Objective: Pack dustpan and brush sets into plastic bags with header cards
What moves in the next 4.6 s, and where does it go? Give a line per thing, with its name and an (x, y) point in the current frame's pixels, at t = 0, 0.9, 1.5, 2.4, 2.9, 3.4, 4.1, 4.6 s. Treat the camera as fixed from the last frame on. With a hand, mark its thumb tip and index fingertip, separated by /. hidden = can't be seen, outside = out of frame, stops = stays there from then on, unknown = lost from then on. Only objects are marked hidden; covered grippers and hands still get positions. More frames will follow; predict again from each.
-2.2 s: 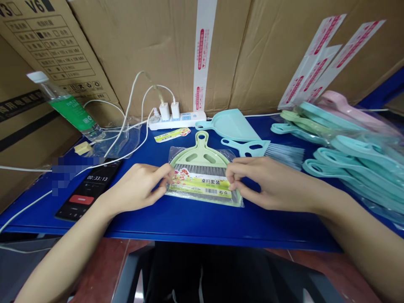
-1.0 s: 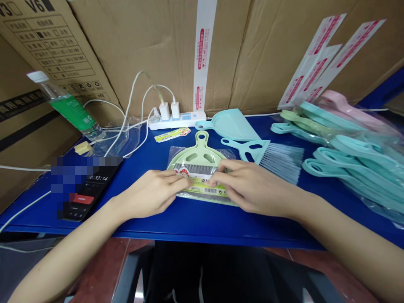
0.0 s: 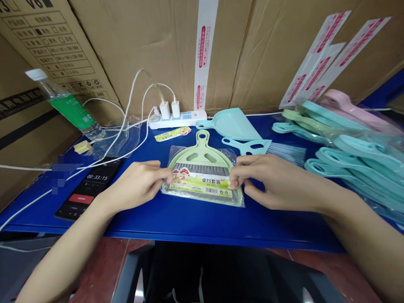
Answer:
left hand: (158, 176)/(168, 186) (177, 183)/(176, 185) (178, 183)/(168, 184) (172, 171)/(166, 175) (169, 169)/(165, 173) (171, 170)/(166, 175) (173, 170)/(166, 176) (173, 173)/(167, 178)
right hand: (245, 180)/(235, 191) (241, 174)/(226, 185) (236, 174)/(224, 183) (236, 175)/(221, 184) (235, 175)/(222, 186) stops

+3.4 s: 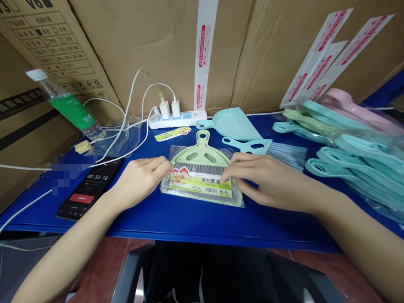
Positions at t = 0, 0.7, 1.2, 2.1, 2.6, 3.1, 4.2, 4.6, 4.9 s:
left hand: (171, 170)/(166, 175) (173, 170)/(166, 176) (173, 173)/(167, 178) (174, 180)/(180, 184) (177, 189)/(188, 189) (155, 171)/(163, 175) (177, 184)/(194, 185) (163, 178)/(181, 182) (156, 175)/(171, 182)
right hand: (235, 175)/(222, 187) (235, 176)/(222, 186) (235, 176)/(223, 187) (232, 178)/(219, 188) (225, 184)/(207, 190) (233, 182)/(215, 191) (229, 183)/(207, 190) (246, 178)/(229, 192) (243, 176)/(234, 192)

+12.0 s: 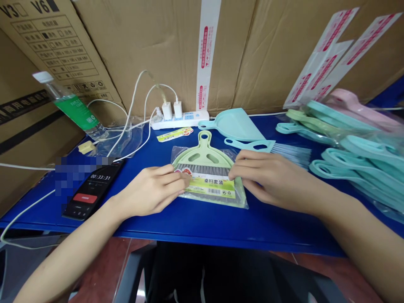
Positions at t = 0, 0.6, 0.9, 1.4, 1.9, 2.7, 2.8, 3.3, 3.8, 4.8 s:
left hand: (182, 189)/(185, 187) (181, 187)/(185, 186) (182, 193)/(195, 188) (181, 186)/(187, 186) (174, 184)/(181, 186) (176, 181)/(176, 186) (175, 180)/(174, 185) (181, 190)/(174, 189) (175, 178)/(176, 184) (176, 176)/(180, 167)
right hand: (242, 172)/(229, 186) (241, 172)/(226, 183) (230, 185)/(207, 189) (244, 182)/(225, 194) (245, 179)/(237, 195) (244, 168)/(231, 181) (243, 167)/(231, 180) (243, 168)/(231, 181) (243, 168)/(231, 181) (240, 164)/(223, 166)

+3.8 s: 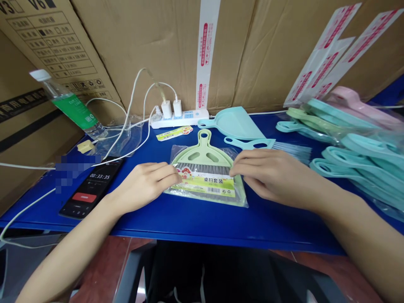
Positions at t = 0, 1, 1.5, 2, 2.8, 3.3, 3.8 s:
green dustpan and brush set in plastic bag: (205, 171) (205, 171) (207, 170) (209, 173) (209, 173) (209, 178) (210, 182)
left hand: (174, 177)/(175, 183) (175, 175)/(180, 166) (175, 182)/(186, 174) (179, 193)/(191, 192) (174, 183)/(182, 181) (163, 172)/(179, 165) (173, 177)/(184, 172)
right hand: (243, 166)/(230, 180) (240, 162)/(223, 164) (232, 164)/(218, 144) (227, 157)/(222, 139) (231, 168)/(220, 142) (232, 165)/(215, 146) (231, 166)/(216, 150)

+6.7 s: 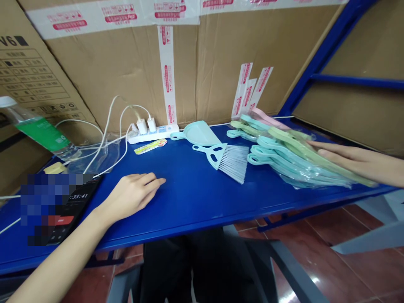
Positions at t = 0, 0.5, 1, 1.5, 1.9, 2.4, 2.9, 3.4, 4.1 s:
light blue dustpan: (199, 134) (199, 134) (199, 134) (199, 134) (199, 134) (199, 134) (201, 134) (197, 139) (193, 166)
left hand: (157, 187)/(164, 183) (157, 188)/(164, 185) (157, 187)/(162, 186) (160, 186)/(151, 192) (158, 178)/(160, 183) (184, 152)/(188, 149) (191, 144)/(192, 147) (183, 147)/(185, 151) (175, 176)/(178, 178)

